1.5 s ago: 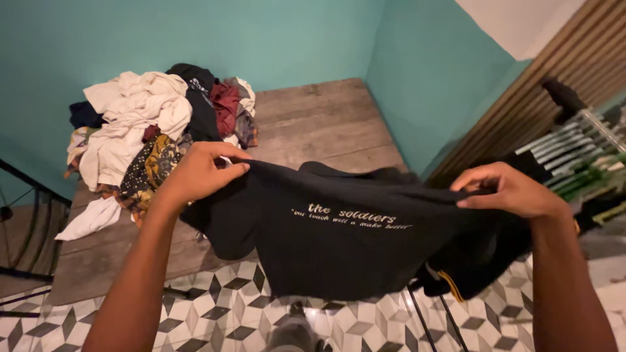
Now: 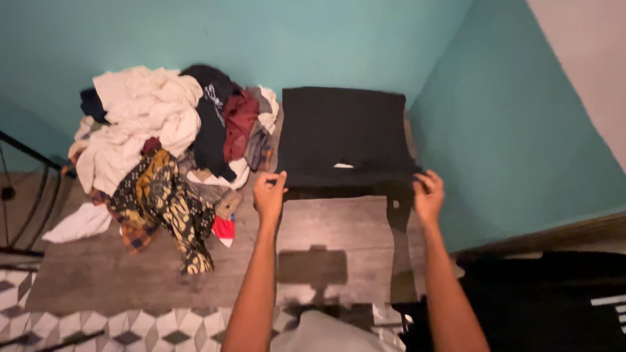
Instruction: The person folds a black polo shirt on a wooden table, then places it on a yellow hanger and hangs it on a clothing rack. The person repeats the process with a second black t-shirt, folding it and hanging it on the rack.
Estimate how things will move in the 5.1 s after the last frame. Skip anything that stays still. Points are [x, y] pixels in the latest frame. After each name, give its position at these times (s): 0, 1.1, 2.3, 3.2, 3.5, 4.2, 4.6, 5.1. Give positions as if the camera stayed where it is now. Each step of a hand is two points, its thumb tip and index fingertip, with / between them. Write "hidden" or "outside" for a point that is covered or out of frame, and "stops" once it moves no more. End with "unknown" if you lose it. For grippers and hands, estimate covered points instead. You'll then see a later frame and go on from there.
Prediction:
black polo shirt: [344, 147] [335, 173] [338, 181] [338, 180] [338, 185] stops
left hand: [282, 175]/[279, 181] [305, 229]/[295, 220] [309, 247]/[302, 239] [310, 256]/[307, 247] [315, 259]/[309, 254] [307, 261]/[283, 229] [305, 262]/[281, 231] [264, 236]/[254, 228]
right hand: [416, 183]/[418, 176] [382, 233]/[389, 222] [382, 245]/[383, 240] [376, 250]/[375, 242] [379, 252]/[380, 252] [378, 254]/[392, 234] [351, 231]/[357, 214] [278, 253]/[279, 228]

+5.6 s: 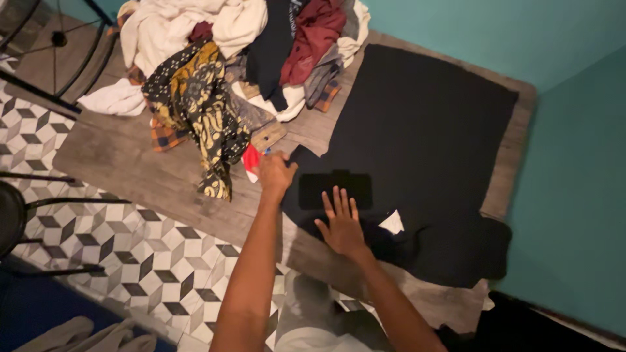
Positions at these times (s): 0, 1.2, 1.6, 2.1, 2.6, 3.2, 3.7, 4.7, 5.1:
black polo shirt: [411, 164] [416, 166] [416, 166] [426, 169] [431, 173] [424, 175] [422, 175] [428, 178] [428, 178]
left hand: [294, 166]/[282, 157] [319, 174]/[304, 153] [351, 209]/[355, 186] [355, 237]/[368, 222] [346, 264]/[360, 245] [377, 247]/[374, 228] [379, 238]/[373, 229] [398, 277]/[413, 255] [399, 276]/[413, 254]
right hand: [317, 221]/[326, 193] [322, 220]/[332, 189] [390, 231]/[386, 216] [377, 264]/[396, 246] [418, 257]/[434, 255] [407, 259]/[423, 244] [397, 270]/[397, 264] [440, 236]/[456, 221] [481, 245]/[504, 238]

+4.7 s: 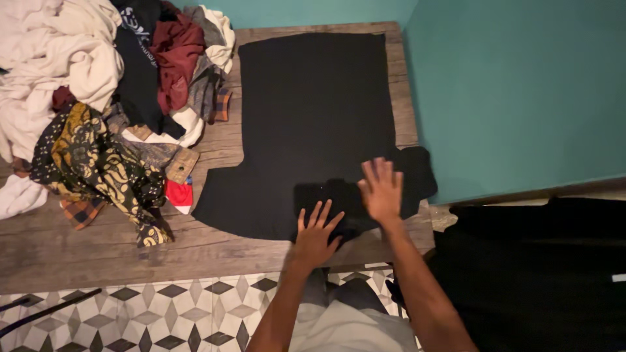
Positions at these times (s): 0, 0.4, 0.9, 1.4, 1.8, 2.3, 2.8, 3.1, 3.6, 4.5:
left hand: [340, 238]/[342, 212] [340, 236]/[342, 211] [340, 236]/[343, 211] [340, 235]/[343, 211] [341, 235]/[344, 211] [341, 235]/[344, 210] [342, 236]/[345, 210] [334, 235]/[340, 210] [279, 202]/[262, 185] [266, 124]/[254, 104]
right hand: [361, 184]/[367, 164] [395, 173]/[409, 157] [419, 194]/[443, 200] [423, 193]/[425, 190] [426, 204]/[434, 196] [429, 180]/[428, 190] [413, 187]/[426, 189] [395, 175]/[419, 168] [370, 175]/[391, 161] [306, 130]/[304, 110]

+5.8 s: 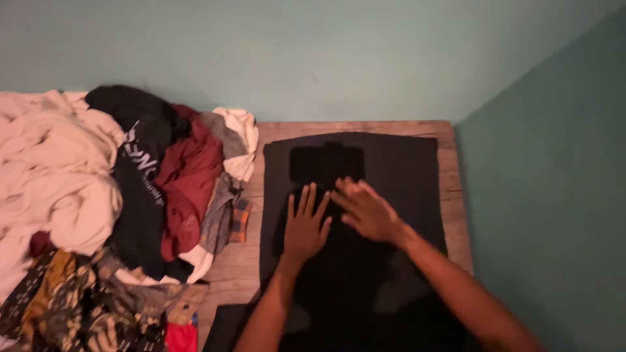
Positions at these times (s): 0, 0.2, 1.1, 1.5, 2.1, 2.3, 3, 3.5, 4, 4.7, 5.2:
left hand: [326, 218]/[320, 192] [315, 188]/[312, 163] [377, 188]/[380, 162] [394, 216]/[394, 190] [343, 185]/[343, 161] [333, 179]/[326, 156] [351, 283]/[340, 257] [348, 344]/[339, 317] outside/[321, 345] outside outside
right hand: [348, 210]/[346, 184] [386, 192]/[387, 167] [382, 228]/[387, 202] [393, 258]/[396, 235] [374, 191]/[376, 169] [408, 167]/[424, 148] [383, 278]/[383, 254] [402, 344]/[405, 317] outside/[434, 327] outside outside

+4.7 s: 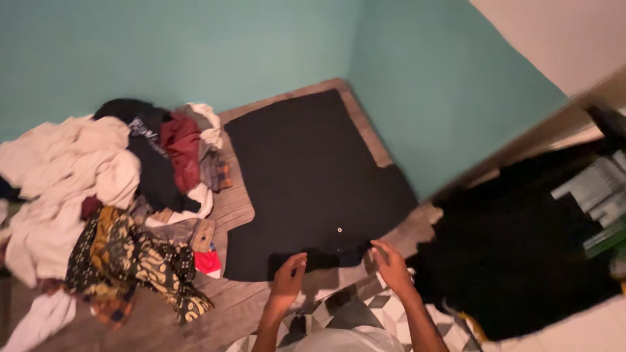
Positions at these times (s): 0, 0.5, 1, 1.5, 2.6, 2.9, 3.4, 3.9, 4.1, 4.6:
left hand: [303, 264]/[305, 255] [343, 273]/[350, 270] [438, 348]/[446, 343] outside outside outside outside outside outside outside
right hand: [375, 251]/[374, 243] [421, 312]/[419, 302] outside outside outside outside outside outside outside outside

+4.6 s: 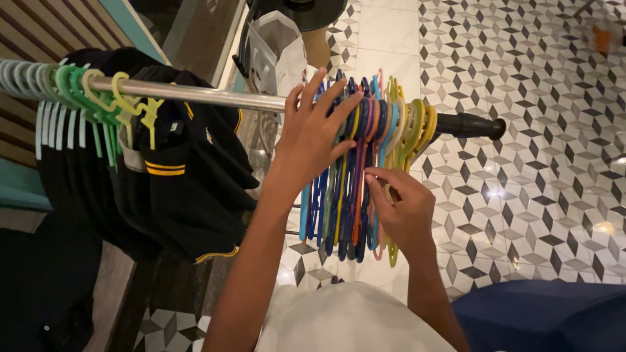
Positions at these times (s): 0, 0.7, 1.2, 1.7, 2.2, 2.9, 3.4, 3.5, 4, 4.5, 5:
yellow plastic hanger: [345, 168] [345, 168] [326, 177] [331, 194] [335, 217] [322, 317] [187, 320] [155, 339] outside outside outside
left hand: [352, 147]/[358, 95] [344, 145]/[349, 100] [339, 157]/[345, 112] [346, 182]/[353, 134] [349, 207]/[351, 153] [312, 238]/[317, 235] [193, 267]/[206, 273] [148, 283]/[169, 286] outside outside outside
right hand: [370, 178]/[371, 170] [357, 181]/[359, 171] [338, 188]/[345, 166] [337, 185]/[340, 177] [345, 204]/[344, 174] [356, 315]/[361, 300] outside outside outside outside outside

